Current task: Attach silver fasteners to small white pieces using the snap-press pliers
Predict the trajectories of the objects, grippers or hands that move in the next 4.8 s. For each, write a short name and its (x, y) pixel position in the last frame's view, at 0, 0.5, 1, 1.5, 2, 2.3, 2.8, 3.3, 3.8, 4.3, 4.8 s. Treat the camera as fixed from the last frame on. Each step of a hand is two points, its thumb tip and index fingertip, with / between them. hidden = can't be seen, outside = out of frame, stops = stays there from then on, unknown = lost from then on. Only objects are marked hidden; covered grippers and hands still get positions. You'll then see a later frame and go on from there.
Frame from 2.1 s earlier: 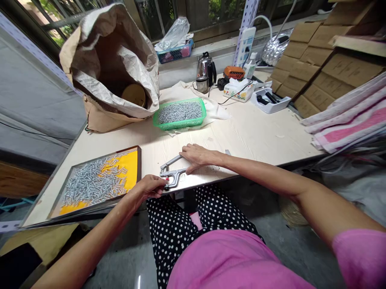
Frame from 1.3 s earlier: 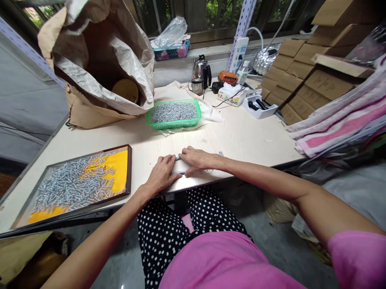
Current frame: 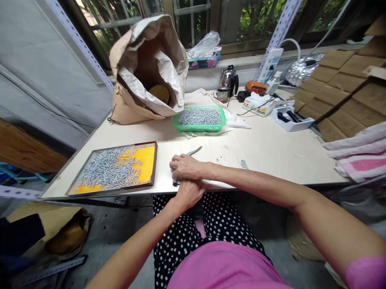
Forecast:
silver snap-press pliers: (186, 165) (187, 170) (182, 170) (182, 168) (183, 169) (182, 169) (182, 170) (183, 170) (184, 169) (197, 165) (196, 167)
left hand: (207, 185)/(207, 174) (178, 174)/(184, 168) (141, 164)/(144, 167) (162, 167)/(161, 169) (180, 174)/(173, 176) (182, 177)/(174, 179) (182, 180)/(175, 181) (185, 180)/(175, 181) (184, 174)/(181, 169) (195, 172)/(197, 159) (197, 167)/(196, 167)
right hand: (178, 175)/(178, 175) (171, 130)/(168, 131) (189, 159)/(186, 157) (191, 173)/(193, 174) (192, 171)/(192, 173) (193, 170)/(193, 173) (192, 172)/(192, 172) (194, 177)/(190, 154) (194, 174)/(195, 162) (201, 174)/(201, 162) (200, 167)/(201, 165)

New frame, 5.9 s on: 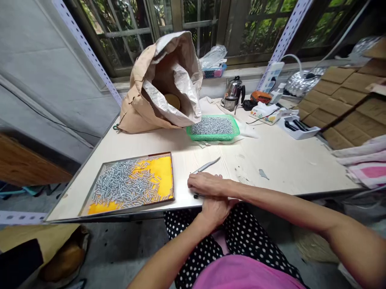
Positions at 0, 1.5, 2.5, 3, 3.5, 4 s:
silver snap-press pliers: (202, 173) (204, 180) (205, 180) (204, 180) (214, 175) (212, 174)
left hand: (237, 201)/(229, 182) (202, 184)/(196, 190) (205, 191)/(197, 194) (201, 185)/(198, 186) (216, 181)/(212, 171) (210, 174)/(206, 166)
right hand: (191, 186)/(189, 186) (219, 183)/(218, 186) (217, 191)/(211, 165) (217, 186)/(215, 173) (221, 181)/(219, 171) (219, 182)/(215, 166)

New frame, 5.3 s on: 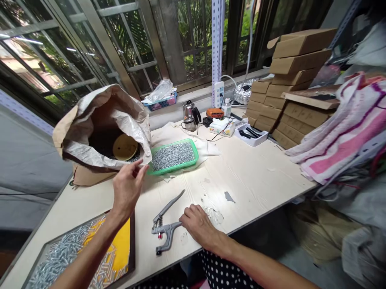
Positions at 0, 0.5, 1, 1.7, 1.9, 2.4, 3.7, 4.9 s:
silver snap-press pliers: (167, 225) (167, 227) (168, 226) (169, 224) (175, 221) (178, 222) (178, 224) (189, 207)
left hand: (148, 169)/(145, 167) (108, 229)/(110, 232) (116, 228)/(116, 231) (154, 244)/(155, 246) (153, 247)/(157, 248) (176, 234)/(171, 242) (176, 234)/(172, 243) (191, 211)/(189, 203)
right hand: (183, 221)/(184, 224) (183, 224)/(183, 225) (183, 224)/(183, 224) (186, 221)/(186, 223) (191, 217)/(192, 219) (194, 216)/(195, 220) (192, 221)/(190, 208) (194, 210)/(191, 200)

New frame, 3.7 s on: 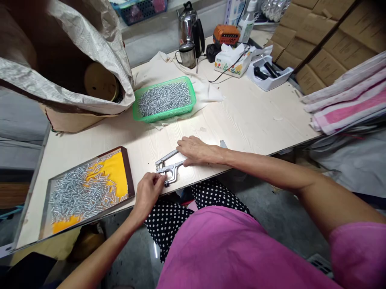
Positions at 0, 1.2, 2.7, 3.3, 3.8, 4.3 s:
silver snap-press pliers: (169, 166) (181, 152) (165, 168) stops
left hand: (168, 174)/(164, 179) (183, 156)/(181, 149) (114, 172)/(117, 174) (156, 174)/(156, 179) (162, 175)/(160, 182) (167, 178)/(161, 183)
right hand: (184, 164)/(182, 154) (186, 155)/(184, 147) (167, 147)/(168, 148) (181, 164)/(182, 166) (181, 163)/(181, 166) (180, 168)/(170, 148)

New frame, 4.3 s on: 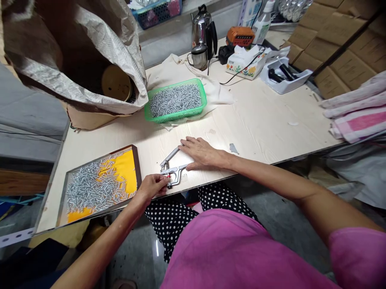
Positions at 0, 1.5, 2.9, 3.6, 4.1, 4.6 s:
silver snap-press pliers: (174, 168) (188, 163) (171, 173) (174, 163) (176, 165) (177, 166)
left hand: (175, 178)/(168, 183) (189, 169)/(189, 154) (159, 175)/(159, 167) (125, 177)/(127, 177) (124, 174)/(127, 173) (131, 168)/(133, 172)
right hand: (188, 169)/(179, 149) (195, 171)/(188, 154) (173, 167)/(174, 167) (176, 171)/(177, 169) (168, 188)/(165, 190) (164, 108)/(162, 105)

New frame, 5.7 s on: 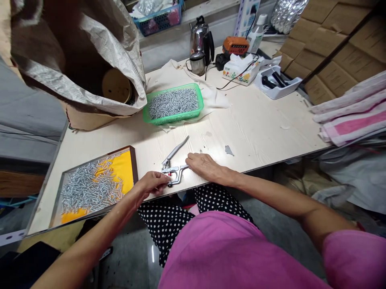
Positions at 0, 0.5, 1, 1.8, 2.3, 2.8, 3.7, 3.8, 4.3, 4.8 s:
silver snap-press pliers: (176, 166) (175, 167) (175, 166) (186, 160) (176, 163) (176, 161) (178, 163) (177, 161) (176, 169) (175, 168)
left hand: (175, 179)/(167, 184) (176, 180)/(167, 184) (172, 178)/(166, 185) (189, 163)/(186, 164) (199, 179)/(198, 163) (206, 184)/(202, 170) (203, 186)/(200, 178) (202, 186)/(201, 176) (126, 178)/(134, 173) (130, 177)/(131, 179)
right hand: (191, 163)/(189, 167) (191, 171)/(177, 147) (190, 167)/(187, 156) (190, 160)/(191, 161) (190, 150)/(188, 147) (169, 176)/(171, 176) (167, 182)/(169, 181) (167, 185)/(169, 185) (162, 94)/(159, 92) (181, 169)/(181, 166)

